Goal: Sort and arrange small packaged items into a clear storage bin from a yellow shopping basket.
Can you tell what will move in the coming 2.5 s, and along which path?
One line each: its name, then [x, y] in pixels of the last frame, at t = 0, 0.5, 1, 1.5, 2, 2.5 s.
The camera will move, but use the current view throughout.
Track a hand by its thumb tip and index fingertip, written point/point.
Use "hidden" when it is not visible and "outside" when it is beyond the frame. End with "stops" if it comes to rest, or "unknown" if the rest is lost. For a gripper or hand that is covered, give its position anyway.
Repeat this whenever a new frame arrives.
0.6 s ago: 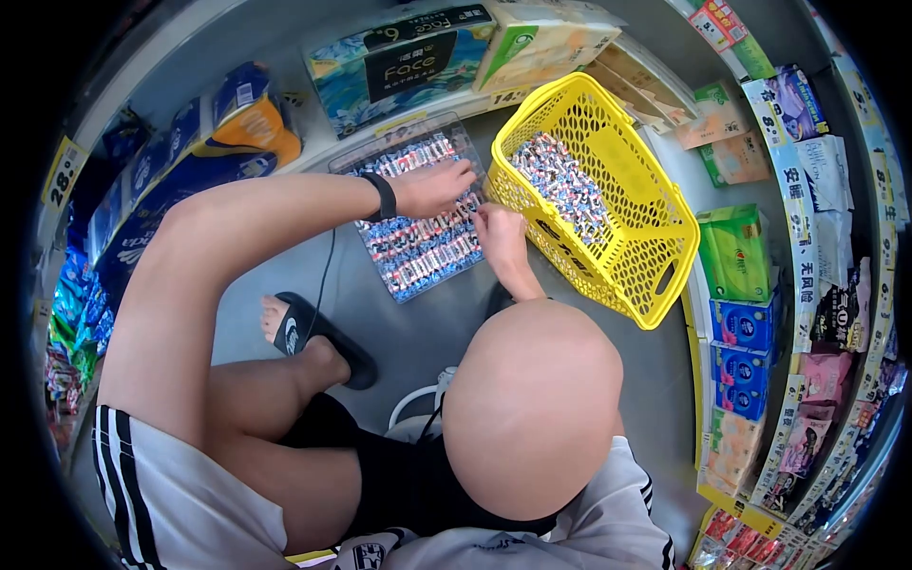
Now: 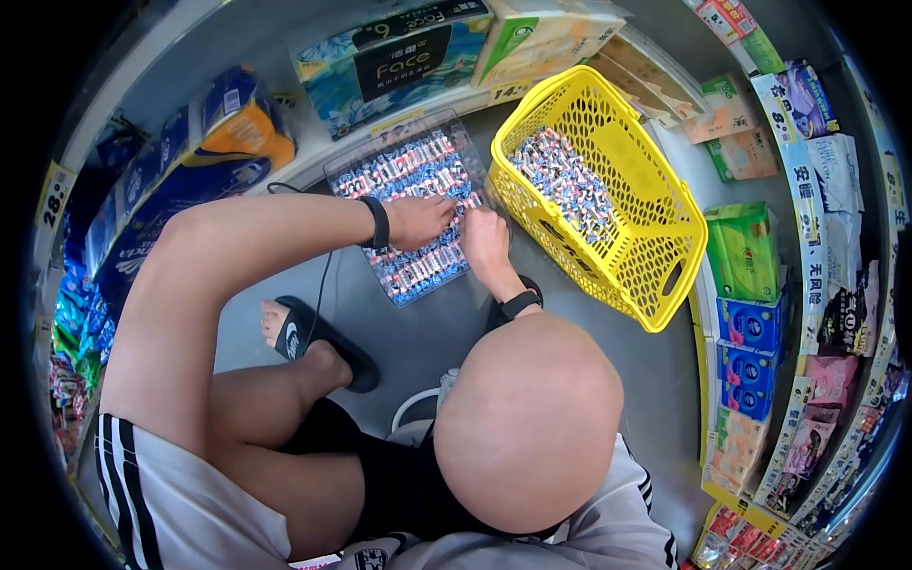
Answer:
small wrapped candy: [467, 204] [467, 206] [483, 209] [619, 220] [618, 199] hidden
left hand: [431, 234]/[444, 212] [432, 238]/[443, 215] [454, 224]/[466, 209] [606, 218]/[608, 208] [603, 201]/[593, 196] [592, 203]/[593, 201]
right hand: [470, 220]/[470, 225] [467, 218]/[469, 219] [478, 219]/[484, 218] [607, 221]/[606, 210] [622, 206]/[612, 192] [597, 233]/[590, 216]

